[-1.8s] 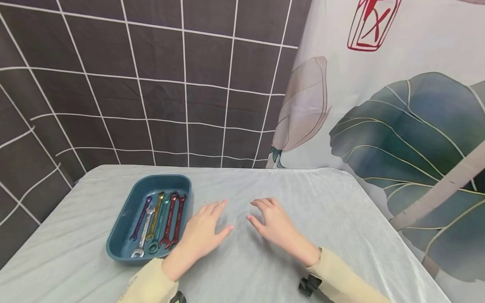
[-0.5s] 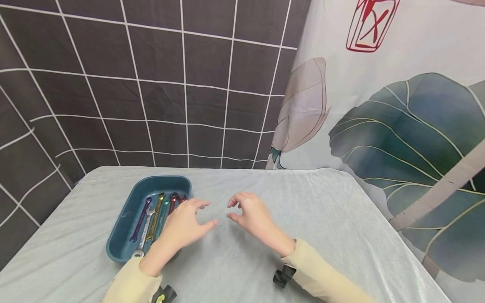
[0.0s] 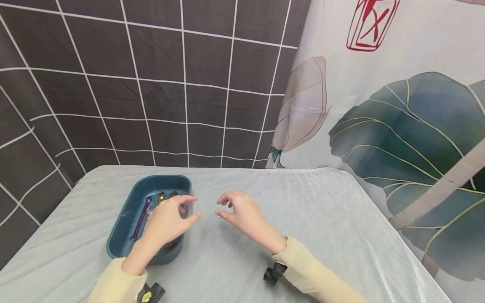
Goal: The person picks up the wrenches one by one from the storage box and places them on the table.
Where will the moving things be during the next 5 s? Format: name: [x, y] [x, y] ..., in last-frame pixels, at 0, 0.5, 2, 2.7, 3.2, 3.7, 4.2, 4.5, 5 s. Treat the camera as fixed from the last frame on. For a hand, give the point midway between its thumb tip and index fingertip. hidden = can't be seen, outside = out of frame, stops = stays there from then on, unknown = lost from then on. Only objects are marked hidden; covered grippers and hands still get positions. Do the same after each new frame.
left hand: [200, 208] [186, 202] [142, 202] [131, 200] [129, 204] [125, 206] stops
right hand: [219, 209] [209, 206] [193, 201] [188, 200] [185, 199] [182, 199] [174, 198] [171, 198] [165, 198]

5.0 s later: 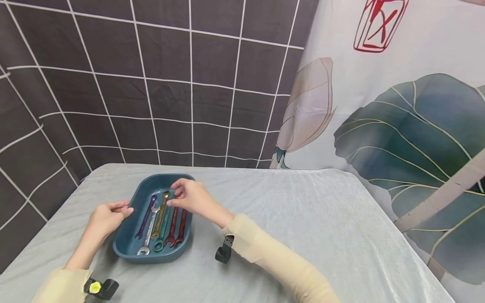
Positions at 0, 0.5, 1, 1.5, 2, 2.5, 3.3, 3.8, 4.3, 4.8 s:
right hand: [171, 197] [166, 196] [160, 195] [155, 195] [152, 200] [149, 203] [145, 208] [146, 210] [147, 208] [142, 211]

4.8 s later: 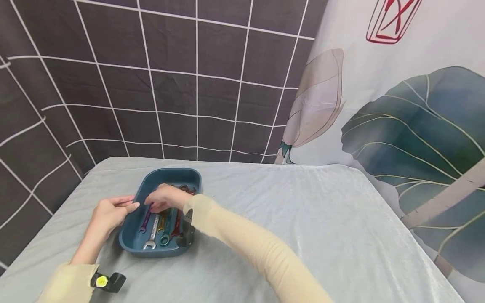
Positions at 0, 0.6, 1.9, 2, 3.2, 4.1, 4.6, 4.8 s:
right hand: [147, 206] [150, 204] [145, 210] [144, 210] [144, 215] [146, 211] stops

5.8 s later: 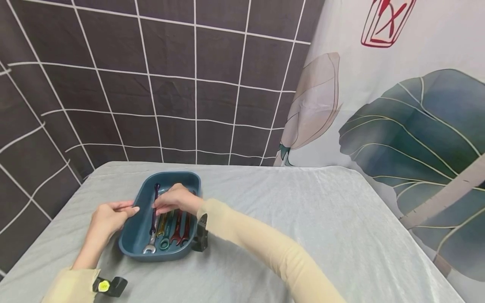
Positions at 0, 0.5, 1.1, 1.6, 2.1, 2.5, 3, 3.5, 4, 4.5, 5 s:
purple wrench: [155, 209] [152, 210] [159, 208] [163, 206] [170, 205] [176, 204] [185, 205] [191, 206] [200, 207] [205, 207] [208, 210]
right hand: [154, 209] [152, 209] [159, 207] [164, 204] [170, 203] [176, 203] [185, 203] [192, 204] [200, 205] [206, 205] [209, 208]

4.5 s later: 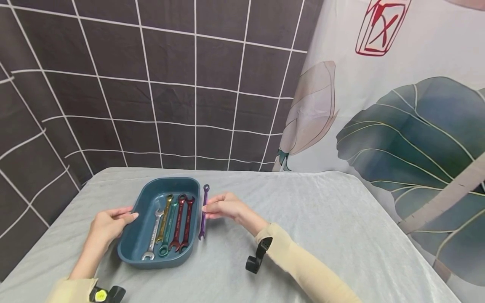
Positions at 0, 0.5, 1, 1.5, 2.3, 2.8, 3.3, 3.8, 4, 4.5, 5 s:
purple wrench: [204, 212] [207, 215] [208, 218] [207, 220] [206, 221] stops
right hand: [205, 210] [208, 213] [208, 215] [208, 218] [209, 219] [209, 220] stops

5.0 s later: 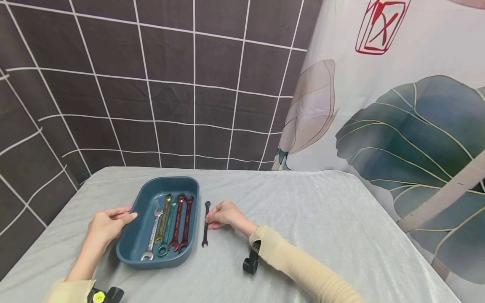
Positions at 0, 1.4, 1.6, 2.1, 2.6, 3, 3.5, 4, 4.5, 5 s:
right hand: [208, 223] [211, 216] [209, 214] [202, 212] [194, 214] [188, 214] [179, 218] [174, 218] [168, 221] [163, 221]

